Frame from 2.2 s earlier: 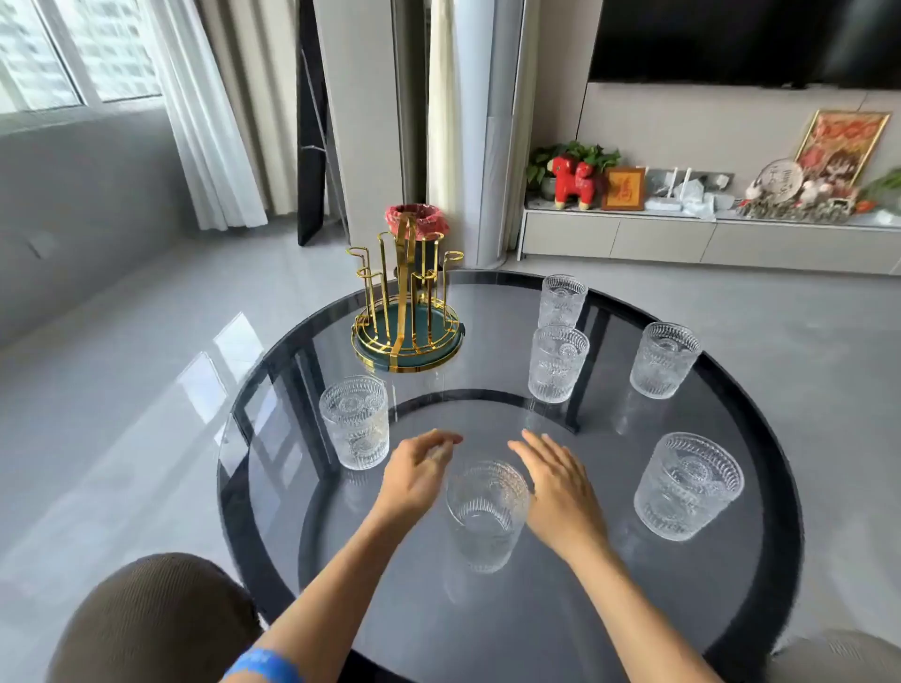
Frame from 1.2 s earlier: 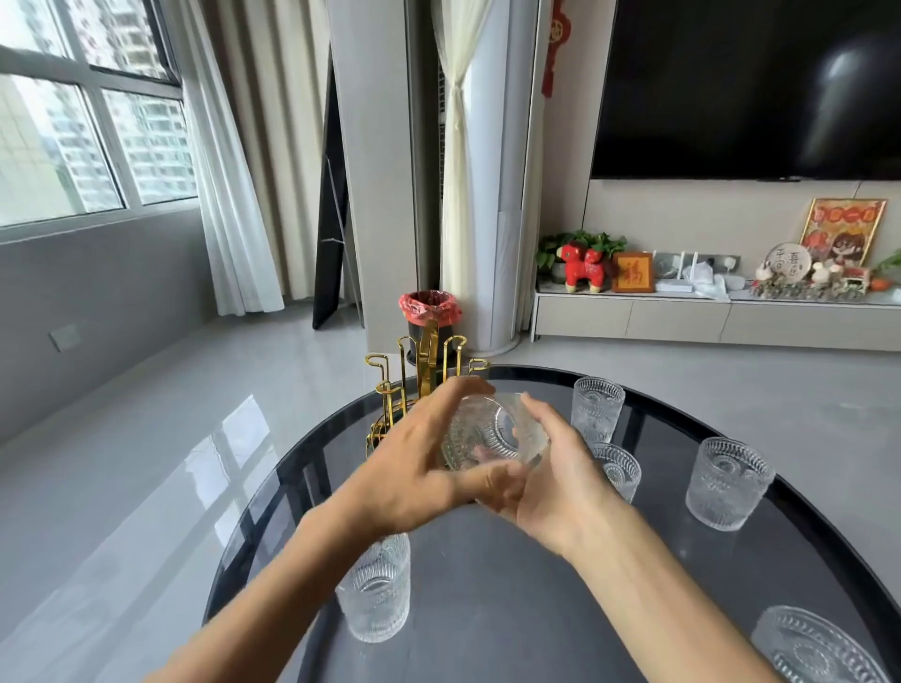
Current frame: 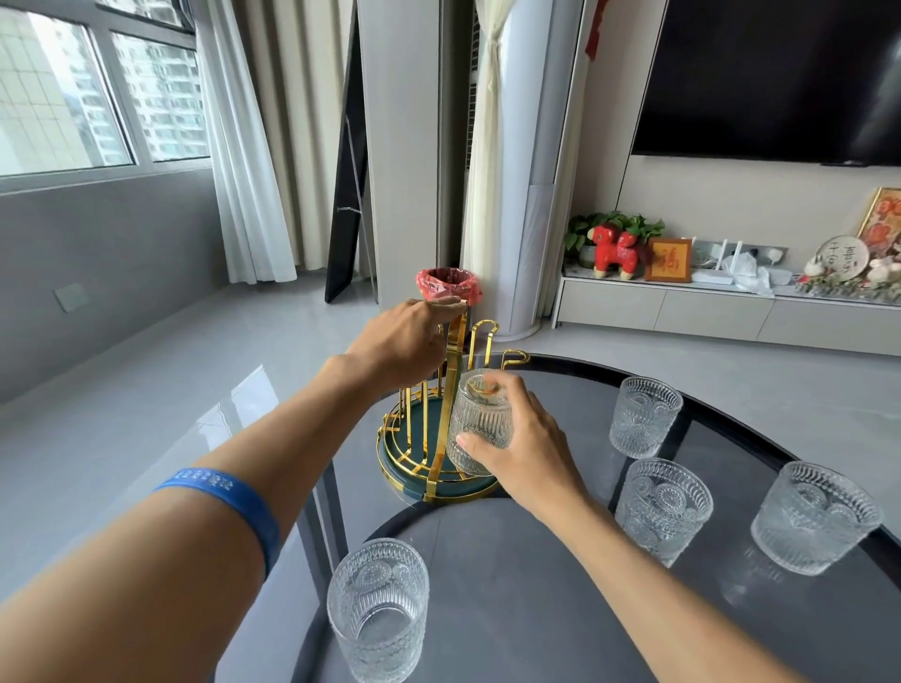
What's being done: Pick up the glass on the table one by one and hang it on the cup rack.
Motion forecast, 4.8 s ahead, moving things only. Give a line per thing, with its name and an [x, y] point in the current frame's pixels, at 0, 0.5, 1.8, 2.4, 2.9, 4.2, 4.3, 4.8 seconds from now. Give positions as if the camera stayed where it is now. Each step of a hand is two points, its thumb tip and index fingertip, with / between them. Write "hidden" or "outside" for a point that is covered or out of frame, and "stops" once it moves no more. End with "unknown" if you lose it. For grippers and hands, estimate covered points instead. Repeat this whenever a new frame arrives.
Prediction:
clear ribbed glass: [379, 610] [379, 610] [576, 319] [524, 380] [533, 393] stops
clear ribbed glass: [660, 511] [660, 511] [660, 511] [660, 511] [660, 511] [588, 452] [563, 428] [397, 389]
left hand: [424, 337]/[463, 300] [437, 521]/[424, 446] [466, 326]/[471, 297] [457, 316]/[468, 300] [463, 319]/[468, 293] [637, 523]/[567, 447] [600, 509]/[532, 408] [443, 429]/[386, 343]
right hand: [462, 434]/[483, 382] [492, 484]/[535, 421] [553, 306]/[593, 272] [501, 397]/[516, 350] [518, 406]/[543, 335] [669, 480]/[662, 465] [623, 444]/[633, 419] [467, 349]/[461, 299]

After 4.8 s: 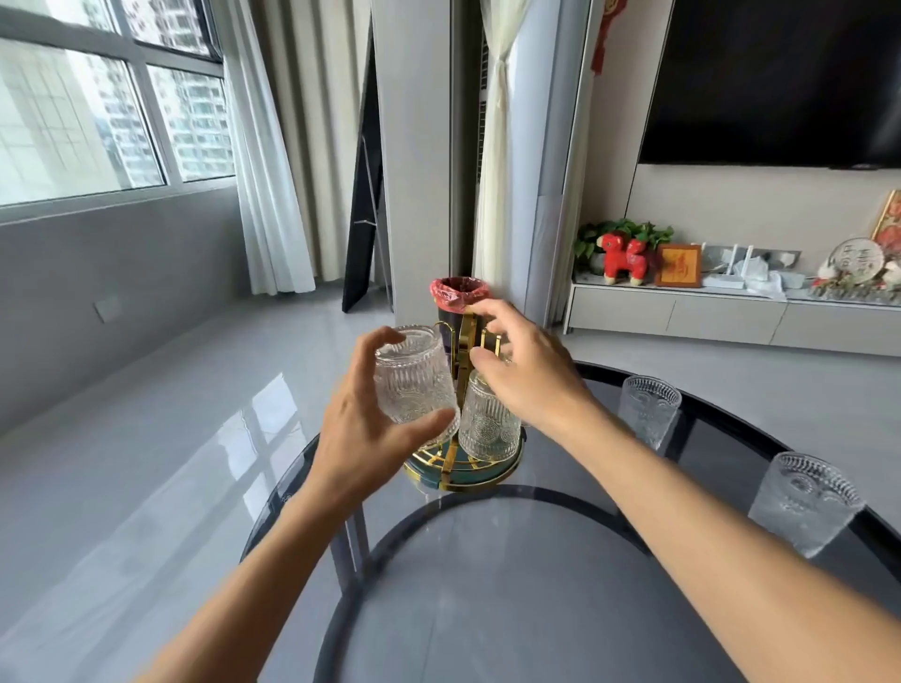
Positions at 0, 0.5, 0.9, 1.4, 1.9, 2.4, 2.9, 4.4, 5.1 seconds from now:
clear ribbed glass: [415, 383] [407, 354] [420, 402] stops
clear ribbed glass: outside outside outside outside outside outside [511, 499] [403, 358] [407, 361]
left hand: [456, 415]/[406, 342] [440, 382]/[402, 317] [446, 431]/[421, 370] [446, 455]/[398, 365] [620, 623]/[584, 506] [684, 640]/[652, 567] [490, 458]/[496, 456] [410, 372]/[412, 337] [564, 429]/[560, 345]
right hand: [476, 347]/[470, 304] [488, 351]/[457, 324] [491, 346]/[463, 318] [503, 376]/[465, 302] [669, 645]/[639, 562] outside/[822, 670] [502, 468]/[527, 446] [498, 357]/[461, 319] [638, 505]/[640, 442]

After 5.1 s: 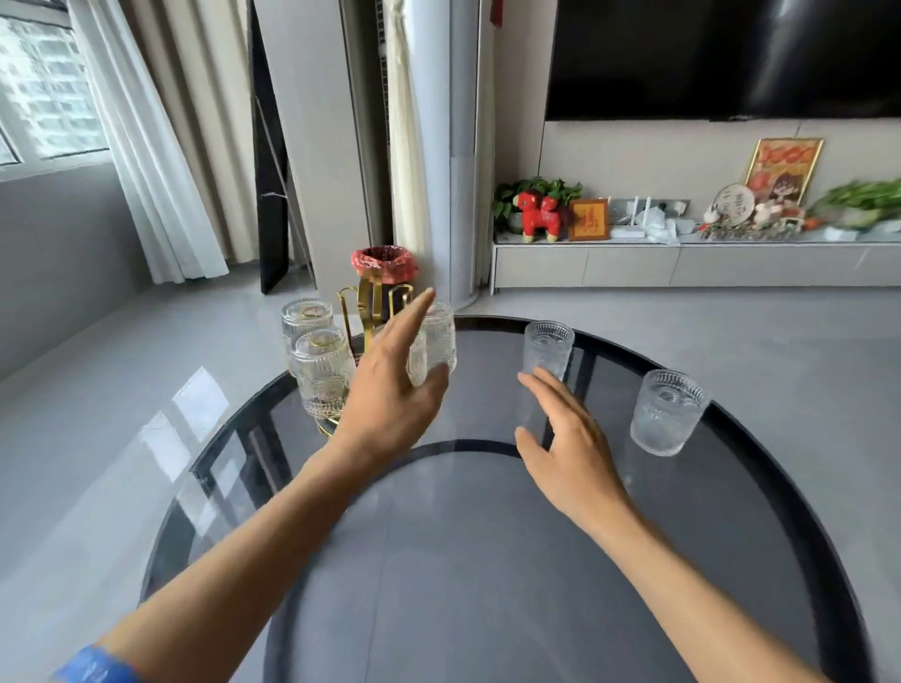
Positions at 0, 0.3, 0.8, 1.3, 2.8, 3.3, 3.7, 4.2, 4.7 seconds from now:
clear ribbed glass: [667, 413] [660, 407] [620, 415] [454, 317] [358, 311] [348, 309] stops
left hand: [452, 371]/[442, 293] [580, 421]/[560, 352] [581, 437]/[551, 384] [429, 319]/[409, 298] [357, 304]/[348, 288] [342, 282]/[339, 256] [439, 303]/[441, 251] [550, 371]/[535, 320] [575, 355]/[548, 315]
right hand: [528, 430]/[528, 375] [640, 424]/[692, 382] [613, 401]/[641, 388] [471, 300]/[452, 312] [387, 299]/[362, 282] [396, 304]/[367, 257] [497, 368]/[493, 326] [590, 426]/[584, 388] [586, 437]/[578, 402]

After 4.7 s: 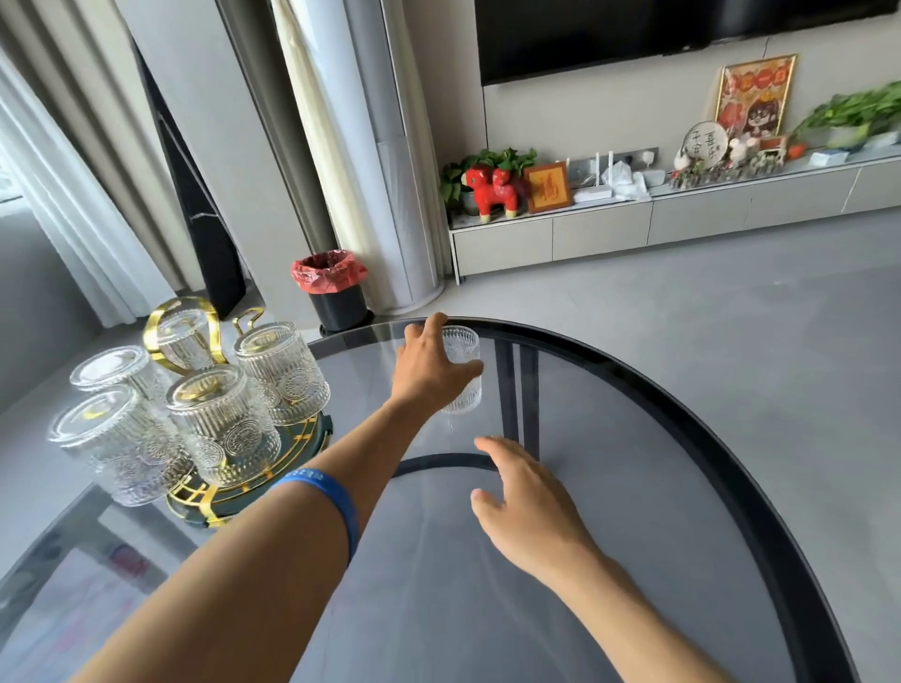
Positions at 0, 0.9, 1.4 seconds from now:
clear ribbed glass: [456, 369] [193, 351] [200, 261]
left hand: [480, 363]/[445, 316] [123, 358]/[150, 319] [134, 325]/[164, 303]
right hand: [481, 481]/[476, 429] [153, 320]/[229, 284] [172, 277]/[198, 215]

